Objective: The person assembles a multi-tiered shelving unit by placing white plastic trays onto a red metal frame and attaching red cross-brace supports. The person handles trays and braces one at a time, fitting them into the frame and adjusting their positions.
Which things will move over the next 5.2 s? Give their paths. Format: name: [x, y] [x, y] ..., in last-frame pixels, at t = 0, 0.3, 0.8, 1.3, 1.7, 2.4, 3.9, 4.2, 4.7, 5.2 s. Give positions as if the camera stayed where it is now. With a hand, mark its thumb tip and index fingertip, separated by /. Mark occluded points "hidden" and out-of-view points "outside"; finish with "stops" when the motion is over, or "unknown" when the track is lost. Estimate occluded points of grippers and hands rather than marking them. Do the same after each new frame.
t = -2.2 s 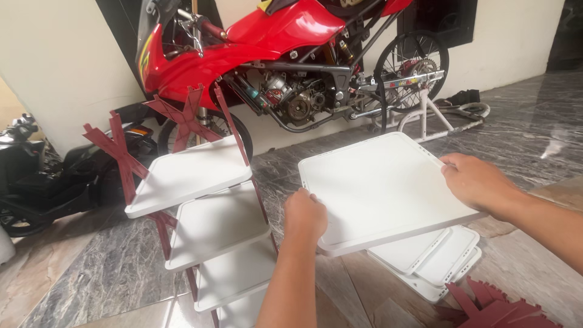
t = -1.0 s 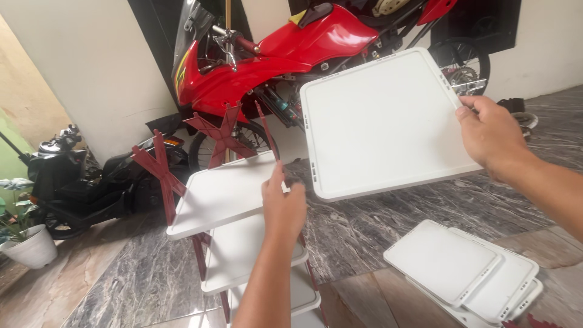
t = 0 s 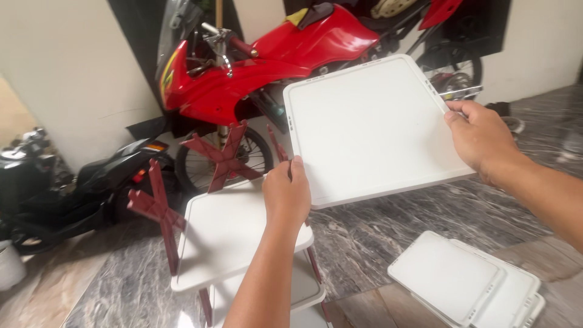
white plastic tray: [369, 132] [388, 128] [393, 112] [341, 97] [278, 115] [252, 119] [237, 131] stops
left hand: [295, 158]/[302, 181] [306, 149]/[315, 169] [291, 126]/[298, 150] [229, 116]/[240, 139] [162, 138]/[173, 163] [131, 134]/[139, 144] [122, 142]/[137, 147] [122, 142]/[137, 150] [121, 143]/[134, 151] [129, 148]/[138, 153]
right hand: [449, 113]/[445, 110] [469, 100]/[470, 96] [486, 82]/[488, 80] [419, 62]/[421, 60] [340, 74]/[341, 79] [299, 84]/[292, 85] [289, 97]/[282, 113] [288, 93]/[284, 109] [286, 92]/[280, 109] [287, 99]/[281, 112]

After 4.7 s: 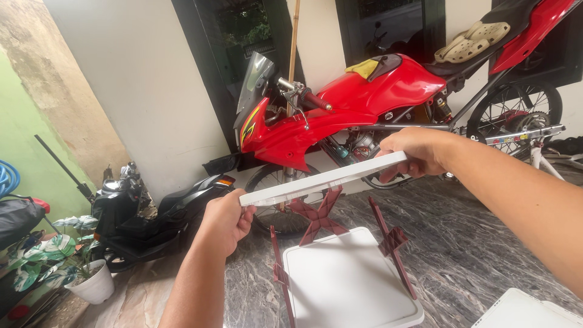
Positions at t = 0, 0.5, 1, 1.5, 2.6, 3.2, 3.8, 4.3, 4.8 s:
white plastic tray: [324, 179] [324, 181] [327, 189] [330, 211] [331, 221] [332, 221] [324, 219] [314, 225] [301, 234]
tiered white rack with red cross braces: [346, 290] [346, 290] [346, 290] [346, 290] [346, 290] [346, 290] [351, 321] [339, 323] [328, 324]
left hand: [242, 194]/[249, 200] [246, 198]/[252, 202] [251, 202]/[256, 207] [256, 231]/[263, 224] [263, 248]/[266, 249] [261, 285]/[254, 285] [333, 323]/[295, 306] [321, 322]/[305, 307] [294, 323]/[288, 302]
right hand: [385, 152]/[376, 165] [385, 157]/[375, 167] [389, 164]/[376, 171] [393, 189]/[377, 187] [392, 210]/[382, 200] [411, 225]/[401, 226] [403, 290]/[391, 269] [395, 301]/[388, 297] [368, 321]/[363, 320]

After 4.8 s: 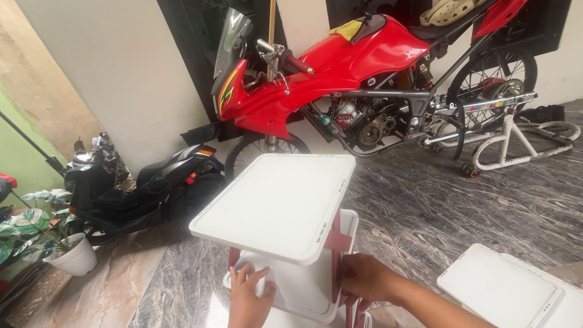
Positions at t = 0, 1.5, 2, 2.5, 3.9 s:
white plastic tray: [281, 202] [274, 197] [271, 197] [282, 187] [276, 197]
tiered white rack with red cross braces: [301, 287] outside outside outside outside
left hand: [274, 287]/[268, 268] [291, 262]/[297, 254] [311, 280]/[302, 284] [302, 280]/[295, 285] [237, 262]/[237, 252]
right hand: [343, 282]/[339, 281] [334, 254]/[335, 234] [334, 268]/[328, 246] [337, 273]/[328, 258] [272, 270]/[266, 259]

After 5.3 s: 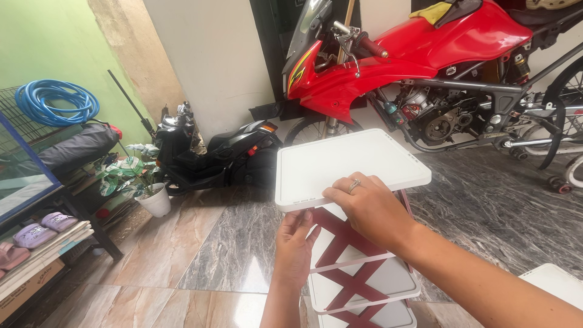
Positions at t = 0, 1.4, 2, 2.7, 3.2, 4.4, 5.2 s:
left hand: [306, 213]/[309, 205] [305, 215]/[309, 208] [307, 214]/[310, 208] [375, 210]/[350, 196] [373, 198]/[373, 199] [372, 201]/[376, 196] [373, 197]/[377, 197]
right hand: [347, 205]/[327, 195] [350, 205]/[329, 194] [352, 212]/[332, 194] [405, 190]/[392, 179] [405, 191]/[391, 181] [406, 192]/[390, 177] [410, 192]/[391, 180]

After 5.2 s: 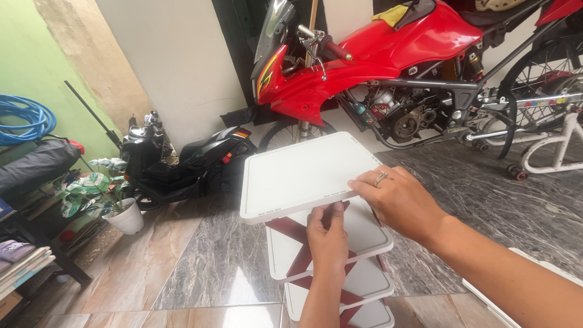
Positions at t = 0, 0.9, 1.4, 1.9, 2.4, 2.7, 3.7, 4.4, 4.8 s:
white plastic tray: [312, 175] [313, 177] [316, 176] [316, 178] [315, 177] [315, 177] [310, 179] [295, 182] [285, 177]
tiered white rack with red cross braces: [330, 266] [330, 268] [330, 269] [329, 273] [327, 273] [329, 275] [323, 256] [315, 259] [301, 257]
left hand: [338, 203]/[343, 202] [336, 209]/[340, 205] [295, 235]/[292, 223] [277, 222]/[284, 219] [274, 225]/[281, 222] [273, 226]/[281, 225] [381, 264]/[376, 236] [361, 264]/[358, 254] [328, 272]/[330, 265]
right hand: [371, 197]/[352, 185] [369, 205]/[355, 190] [316, 216]/[310, 202] [300, 220]/[290, 211] [302, 220]/[288, 211] [302, 221]/[288, 212] [401, 181]/[395, 171] [395, 218]/[389, 209] [383, 226]/[377, 217]

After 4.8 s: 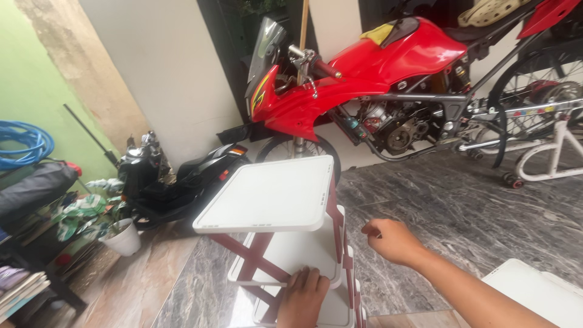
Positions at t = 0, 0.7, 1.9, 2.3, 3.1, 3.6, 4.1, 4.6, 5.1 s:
white plastic tray: [273, 194] [250, 202] [259, 202] [265, 199] [258, 197] stops
tiered white rack with red cross braces: [291, 275] [278, 283] [285, 289] [292, 287] [284, 285] stops
left hand: [320, 289]/[321, 282] [256, 299]/[259, 291] [287, 303]/[280, 279] [277, 303]/[275, 277] [257, 236]/[261, 229] [256, 237]/[257, 226] [256, 238]/[258, 227] [256, 240]/[260, 230] [255, 240]/[263, 233]
right hand: [372, 239]/[366, 230] [343, 248]/[337, 239] [343, 255]/[329, 244] [341, 258]/[332, 254] [290, 230]/[273, 215] [287, 225]/[264, 218] [283, 225]/[263, 218] stops

